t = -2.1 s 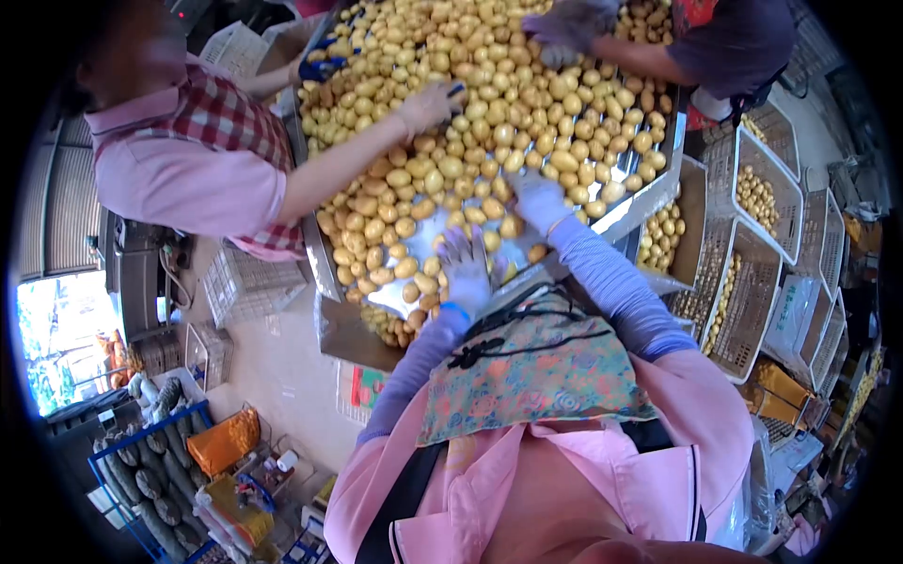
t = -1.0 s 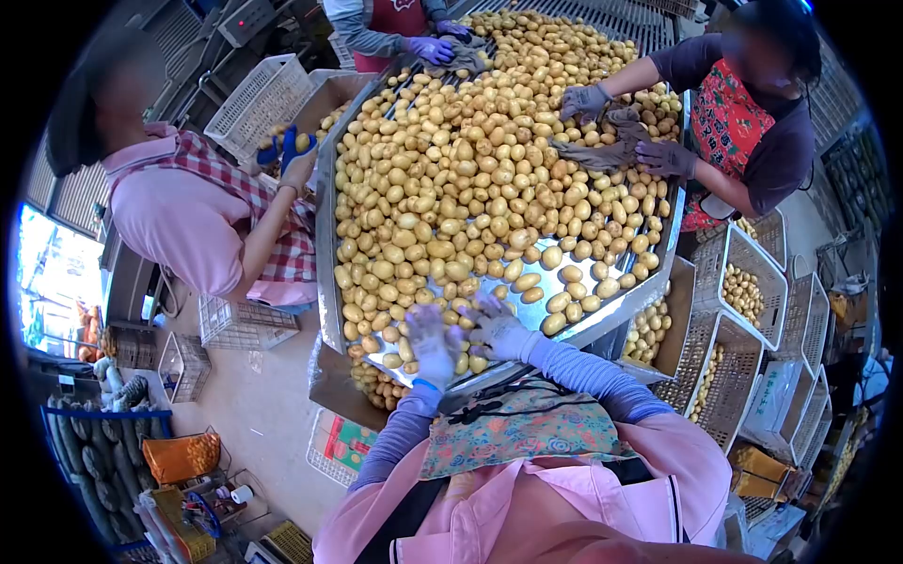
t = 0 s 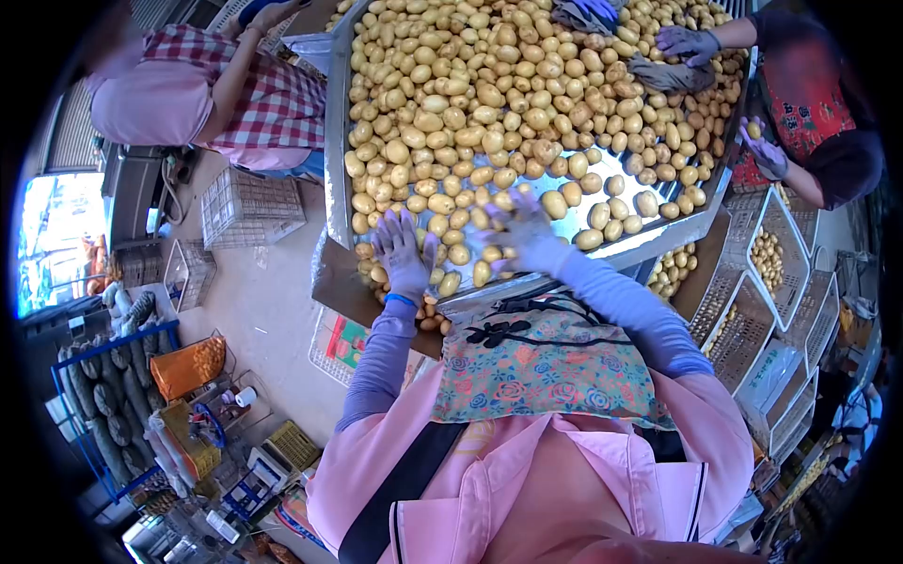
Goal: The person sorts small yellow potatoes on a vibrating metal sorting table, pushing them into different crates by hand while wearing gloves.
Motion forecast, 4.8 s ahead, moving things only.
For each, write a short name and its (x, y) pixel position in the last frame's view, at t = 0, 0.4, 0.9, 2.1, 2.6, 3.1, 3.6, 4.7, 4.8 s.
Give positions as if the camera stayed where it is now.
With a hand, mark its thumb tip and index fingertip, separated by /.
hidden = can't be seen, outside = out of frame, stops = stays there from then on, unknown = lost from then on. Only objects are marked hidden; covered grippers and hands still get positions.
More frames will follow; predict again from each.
small yellow potato: hidden hidden hidden hidden hidden (579, 187) (565, 173) (643, 260) (729, 278)
left hand: (436, 236)/(415, 207) (452, 201)/(429, 170) (494, 255)/(492, 223) (516, 242)/(518, 208) (475, 246)/(461, 212) (546, 190)/(552, 157) (540, 194)/(539, 176) (604, 271)/(611, 233) (535, 266)/(542, 231)
right hand: (497, 265)/(484, 234) (564, 219)/(558, 210) (564, 211)/(558, 186) (594, 232)/(585, 199) (509, 277)/(497, 265) (577, 185)/(576, 173) (569, 164)/(563, 152) (656, 245)/(637, 233) (743, 278)/(731, 255)

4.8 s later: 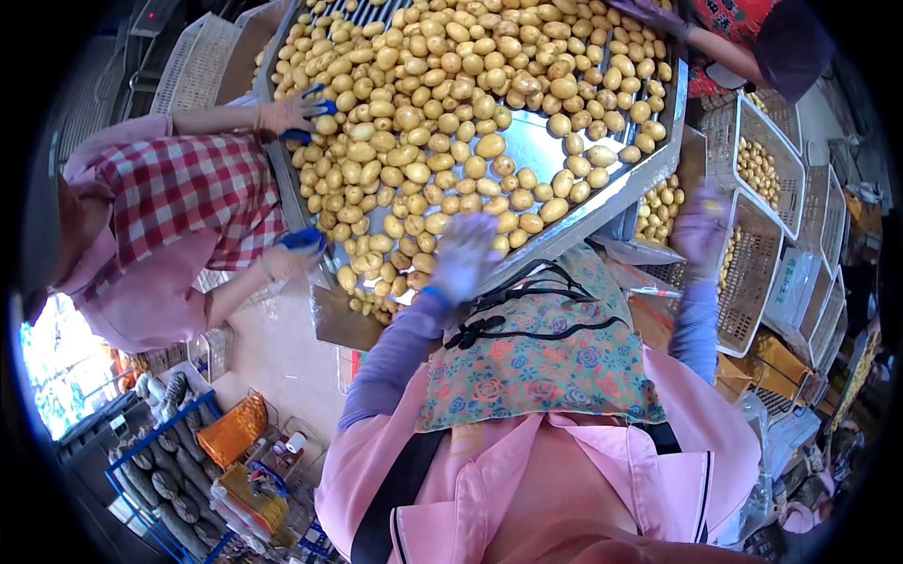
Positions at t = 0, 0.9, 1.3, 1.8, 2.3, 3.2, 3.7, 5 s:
left hand: (500, 255)/(496, 220) (405, 215)/(368, 208) (447, 269)/(437, 241) (418, 222)/(390, 198) (441, 256)/(425, 228) (534, 231)/(525, 185) (477, 219)/(459, 191) (449, 145)/(461, 132)
right hand: (725, 205)/(705, 184) (638, 256)/(634, 243) (497, 250)/(472, 218) (514, 165)/(512, 153) (484, 188)/(466, 164) (549, 200)/(543, 178) (584, 178)/(584, 147) (528, 196)/(518, 174)

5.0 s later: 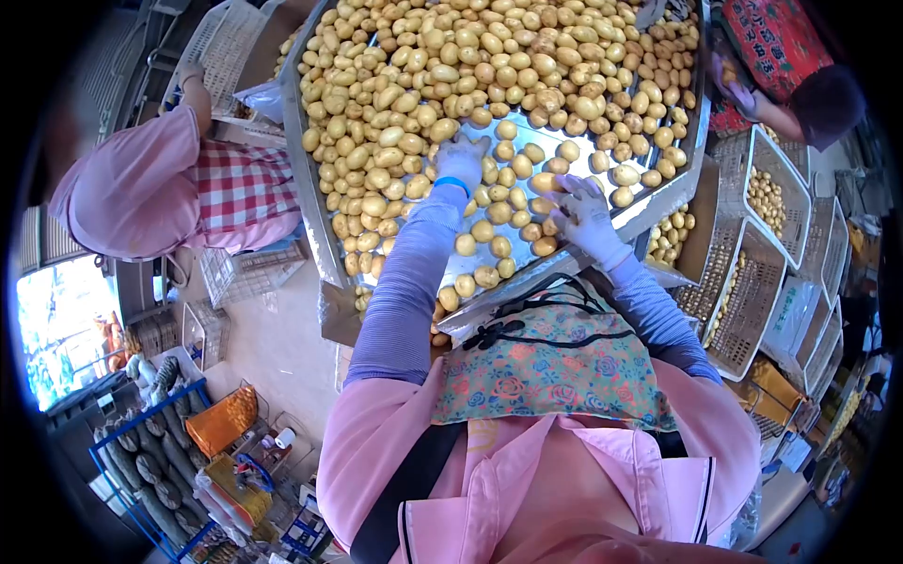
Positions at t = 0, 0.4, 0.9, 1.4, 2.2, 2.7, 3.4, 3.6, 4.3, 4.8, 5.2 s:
left hand: (480, 154)/(492, 142) (558, 207)/(551, 166) (537, 158)/(535, 136) (507, 266)/(509, 231) (466, 267)/(448, 233) (504, 226)/(479, 192) (459, 251)/(437, 216) (479, 201)/(452, 174) (469, 271)/(444, 237) (522, 251)/(515, 216) (512, 231)/(516, 204)
right hand: (555, 214)/(548, 191) (596, 205)/(575, 194) (791, 228)/(779, 208) (752, 270)/(747, 251) (527, 203)/(521, 175) (665, 217)/(677, 184) (573, 207)/(569, 195) (584, 161)/(594, 125) (495, 277)/(476, 246) (581, 161)/(571, 133) (596, 164)/(594, 150)

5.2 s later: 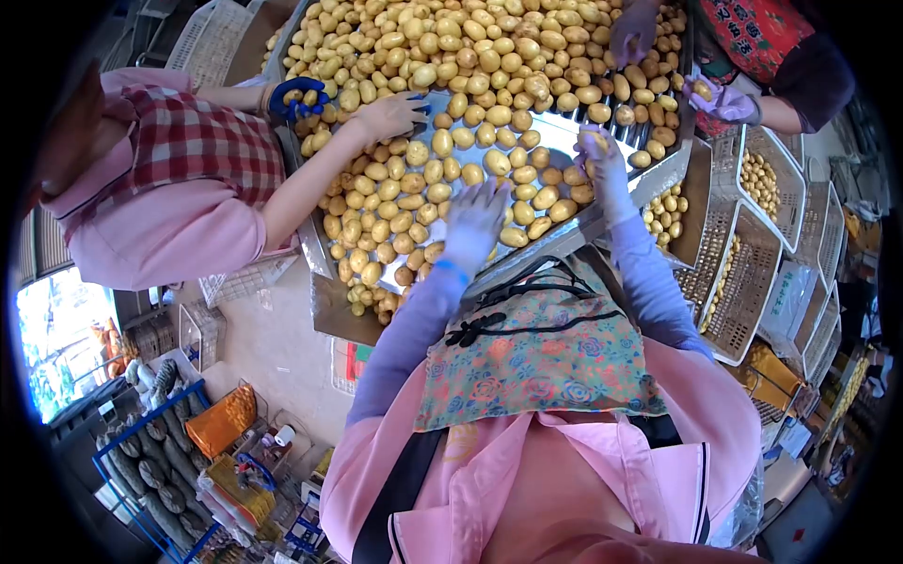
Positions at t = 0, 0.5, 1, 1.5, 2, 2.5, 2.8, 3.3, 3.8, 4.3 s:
pair of small yellow potatoes: (597, 145) (637, 226) hidden hidden hidden hidden hidden hidden hidden hidden
handful of small yellow potatoes: hidden hidden hidden hidden hidden hidden (500, 123) (555, 178) (563, 159) (578, 199)
left hand: (498, 209)/(501, 182) (570, 237)/(575, 207) (438, 219)/(412, 198) (416, 225)/(390, 200) (499, 234)/(494, 200) (469, 227)/(437, 202) (464, 136)/(460, 122) (527, 148)/(524, 130) (438, 116)/(428, 104) (580, 207)/(580, 167)
right hand: (580, 139)/(577, 127) (671, 211)/(645, 204) (704, 167)/(701, 155) (516, 238)/(510, 225) (520, 186)/(504, 157) (461, 148)/(456, 135) (503, 131)/(497, 120) (553, 152)/(542, 146) (559, 154)/(554, 138) (565, 202)/(573, 166)

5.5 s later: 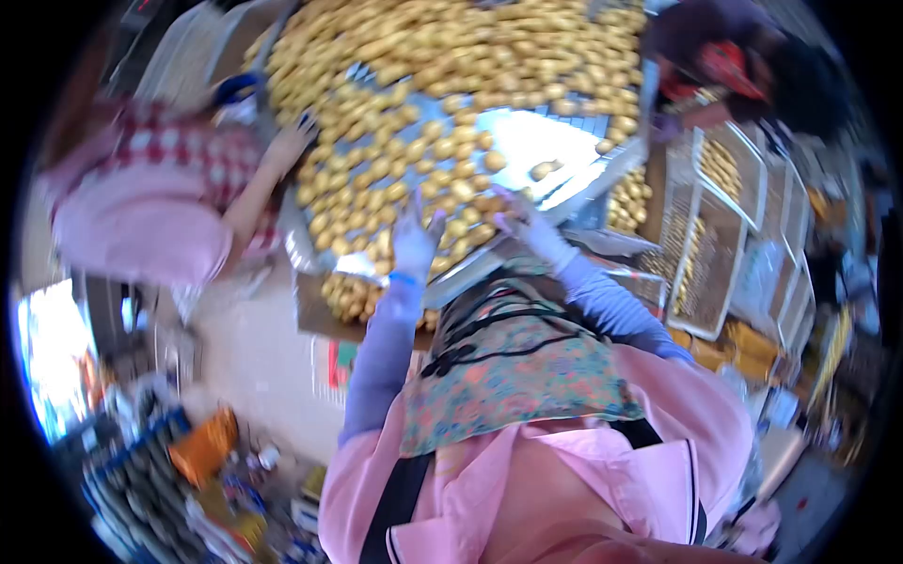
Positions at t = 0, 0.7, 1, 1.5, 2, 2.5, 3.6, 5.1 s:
white cardboard box with plastic liner: hidden hidden hidden (464, 435) (512, 445) (531, 446) (445, 421) (361, 332)
left hand: (448, 218)/(423, 185) (458, 190)/(434, 175) (442, 247)/(434, 223) (444, 300)/(419, 288) (500, 411)/(495, 415) (557, 443)/(572, 454) (461, 412)/(462, 412) (369, 290)/(365, 296)
right hand: (500, 213)/(495, 186) (655, 171)/(657, 154) (533, 195)/(519, 147) (422, 276)/(387, 228) (386, 281)/(356, 274) (383, 278)/(348, 258) (387, 294)/(361, 265) (383, 280)/(361, 260)

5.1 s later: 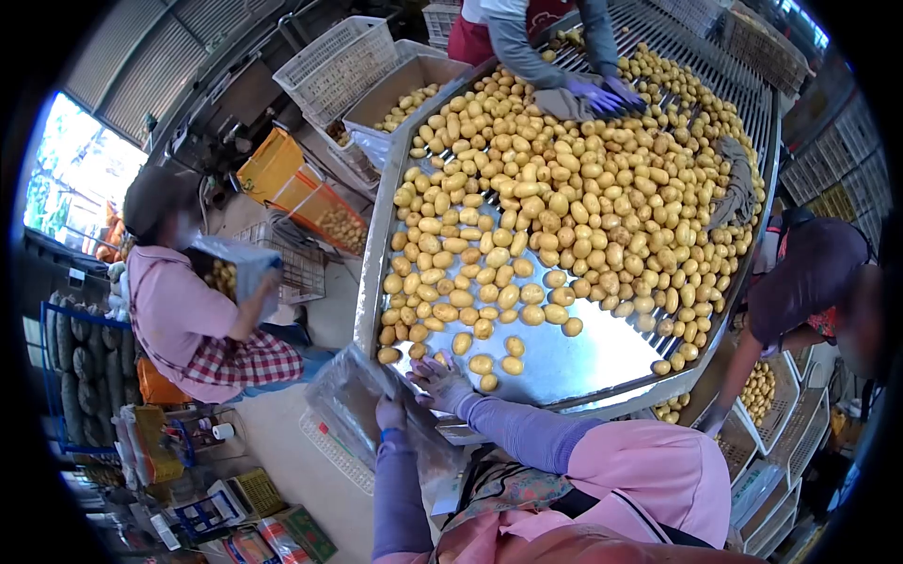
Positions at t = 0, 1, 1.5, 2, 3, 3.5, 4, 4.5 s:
white cardboard box with plastic liner: (375, 420) (390, 397) (367, 382) stops
handful of blemished yellow potatoes: hidden hidden hidden hidden (575, 356) (582, 350) (636, 419) (622, 412)
left hand: (402, 391)/(395, 391) (380, 421)/(387, 427) (476, 351)/(464, 335) (473, 263)/(449, 242) (562, 365)/(565, 341) (569, 361)/(562, 337) (556, 290)/(556, 267) (612, 404)/(624, 380)
right hand: (419, 397)/(409, 370) (467, 405)/(454, 383) (585, 338)/(584, 321) (625, 236)/(637, 218) (578, 385)/(597, 352) (582, 361)/(590, 342) (664, 402)/(643, 393) (653, 401)/(634, 383)

